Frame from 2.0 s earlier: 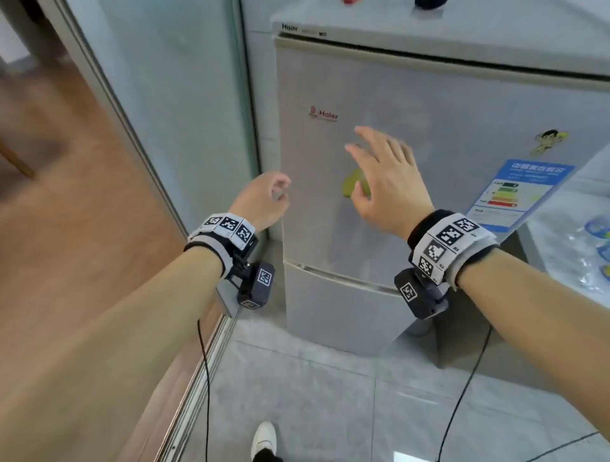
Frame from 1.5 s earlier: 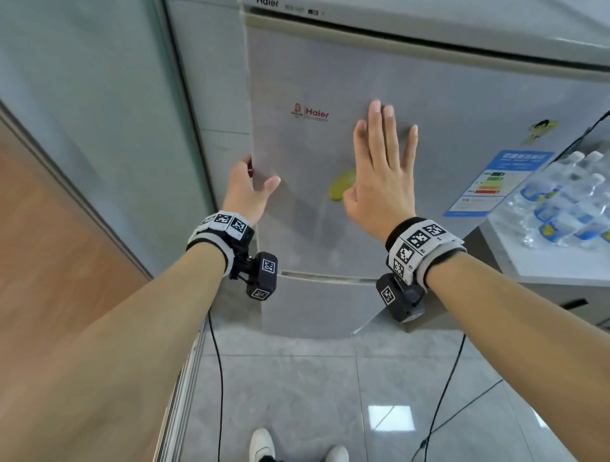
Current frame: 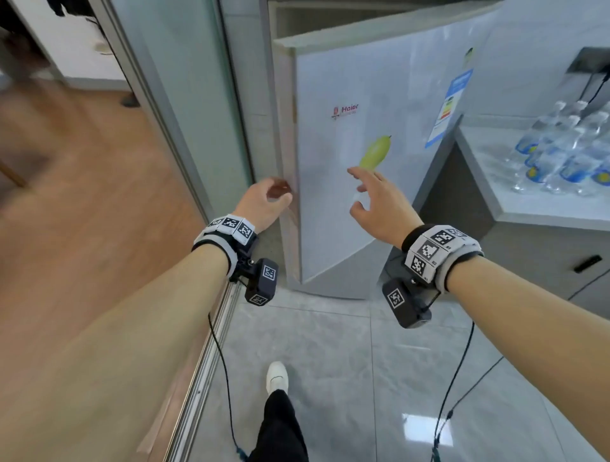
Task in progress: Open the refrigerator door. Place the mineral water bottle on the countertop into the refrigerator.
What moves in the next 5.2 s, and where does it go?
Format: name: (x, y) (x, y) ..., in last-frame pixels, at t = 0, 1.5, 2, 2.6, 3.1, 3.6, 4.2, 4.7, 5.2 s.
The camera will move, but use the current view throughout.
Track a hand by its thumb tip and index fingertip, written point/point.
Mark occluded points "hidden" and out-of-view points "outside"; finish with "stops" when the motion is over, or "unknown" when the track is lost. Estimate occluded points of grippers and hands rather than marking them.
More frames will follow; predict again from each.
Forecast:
grey upper refrigerator door: (381, 148) (481, 182) (434, 216) stops
left hand: (288, 196)/(287, 186) (515, 332)/(530, 331) outside outside outside outside (604, 167)/(599, 156) outside/(603, 128) (609, 165)/(586, 158)
right hand: (355, 203)/(348, 172) outside outside outside outside outside outside outside outside

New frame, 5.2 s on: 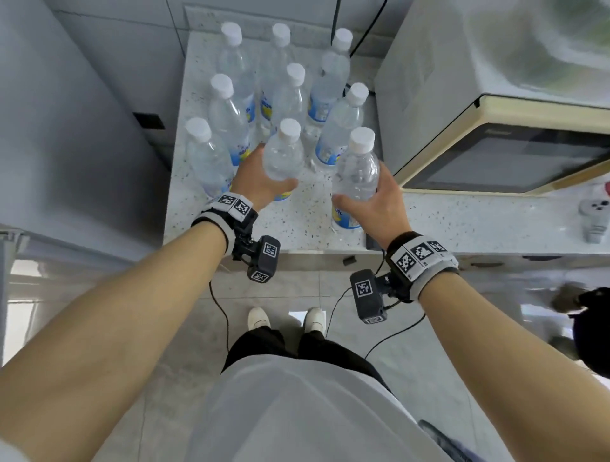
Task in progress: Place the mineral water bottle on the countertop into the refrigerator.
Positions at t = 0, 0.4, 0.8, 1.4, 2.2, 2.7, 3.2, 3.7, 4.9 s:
clear water bottle with blue label: (356, 179) (288, 177) (188, 328) outside hidden hidden hidden hidden hidden
clear water bottle with blue label: (283, 158) (223, 201) (120, 415) outside hidden hidden hidden hidden hidden
left hand: (298, 181)/(282, 156) (249, 219)/(232, 195) (156, 391)/(127, 397) outside unknown
right hand: (334, 198)/(353, 169) (273, 206)/(280, 168) (182, 362)/(169, 316) outside unknown

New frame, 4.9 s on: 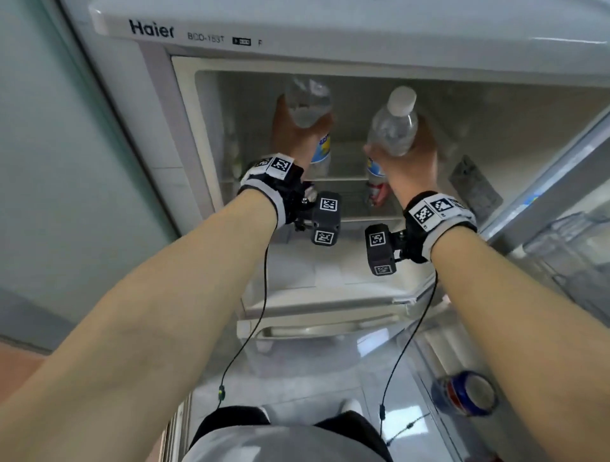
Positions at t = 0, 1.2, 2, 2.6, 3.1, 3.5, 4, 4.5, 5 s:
clear water bottle with blue label: (390, 141) (344, 104) (329, 104) (327, 128) (327, 128) (327, 128) hidden hidden hidden
clear water bottle with blue label: (311, 119) (289, 102) (287, 101) (288, 129) (288, 129) (288, 129) hidden hidden hidden
left hand: (333, 115)/(304, 106) (291, 124)/(267, 104) (293, 131)/(265, 113) (302, 156)/(276, 138) (339, 198)/(345, 175) (334, 278)/(346, 254) outside/(350, 423) outside outside
right hand: (366, 145)/(391, 129) (323, 90)/(347, 78) (318, 123)/(331, 101) (339, 125)/(344, 115) (379, 176)/(376, 168) (400, 255)/(395, 243) (408, 449)/(399, 429) outside outside

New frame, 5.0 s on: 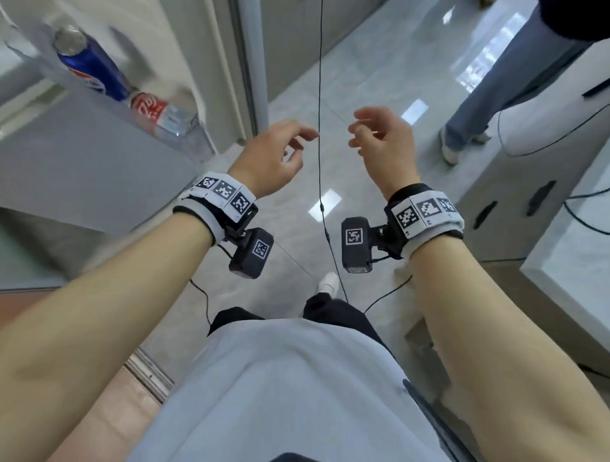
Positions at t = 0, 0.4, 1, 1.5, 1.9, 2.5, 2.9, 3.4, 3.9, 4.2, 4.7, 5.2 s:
clear water bottle with blue label: hidden hidden outside outside outside outside outside outside outside outside (308, 118) (252, 249)
clear water bottle with blue label: hidden hidden outside outside outside outside outside outside outside outside (432, 131) (369, 279)
left hand: (297, 152)/(315, 137) (355, 57)/(366, 38) outside outside outside outside outside outside outside outside (434, 80)/(440, 108) (382, 228)/(374, 268)
right hand: (360, 129)/(354, 116) (424, 32)/(413, 23) outside outside outside outside outside outside outside outside (394, 33)/(369, 37) (348, 203)/(299, 228)

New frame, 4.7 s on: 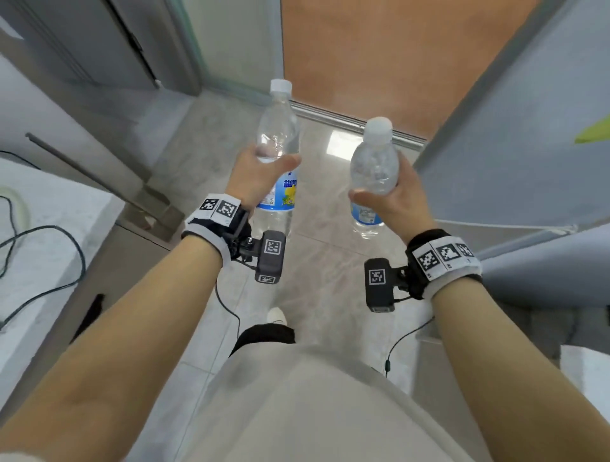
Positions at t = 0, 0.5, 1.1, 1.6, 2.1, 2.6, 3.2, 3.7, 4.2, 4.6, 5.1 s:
clear water bottle with blue label: (373, 177) (347, 75) outside outside outside outside outside outside outside outside outside
clear water bottle with blue label: (277, 157) (282, 67) outside outside outside outside outside outside outside stops
left hand: (300, 158)/(282, 161) (295, 57)/(283, 66) outside outside outside outside outside outside outside stops
right hand: (351, 193)/(370, 157) (321, 73)/(342, 49) outside outside outside outside outside outside outside outside outside

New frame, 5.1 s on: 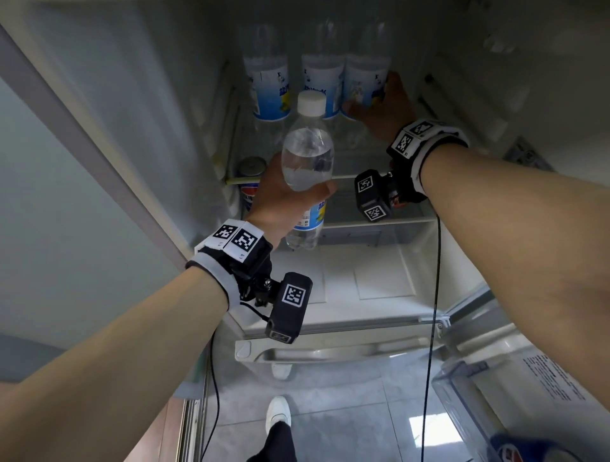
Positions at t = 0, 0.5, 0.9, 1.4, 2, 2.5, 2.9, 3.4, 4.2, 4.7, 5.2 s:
clear water bottle with blue label: (307, 170) (360, 166) (444, 112) (414, 82) (406, 82) (403, 84) (404, 81) (401, 82) (459, 184) hidden hidden
left hand: (331, 185)/(310, 160) (380, 189)/(373, 164) (375, 140)/(375, 137) (342, 151)/(334, 133) (316, 141)/(324, 131) (315, 141)/(314, 130) (330, 154)/(340, 141) (337, 154)/(352, 140) (351, 369)/(373, 349) outside unknown
right hand: (344, 105)/(375, 82) (345, 213)/(355, 183) (407, 137)/(439, 117) (393, 83)/(423, 64) (385, 87)/(413, 64) (381, 89)/(410, 68) (373, 101)/(411, 73) (381, 108)/(420, 80) (427, 388)/(415, 349) outside unknown

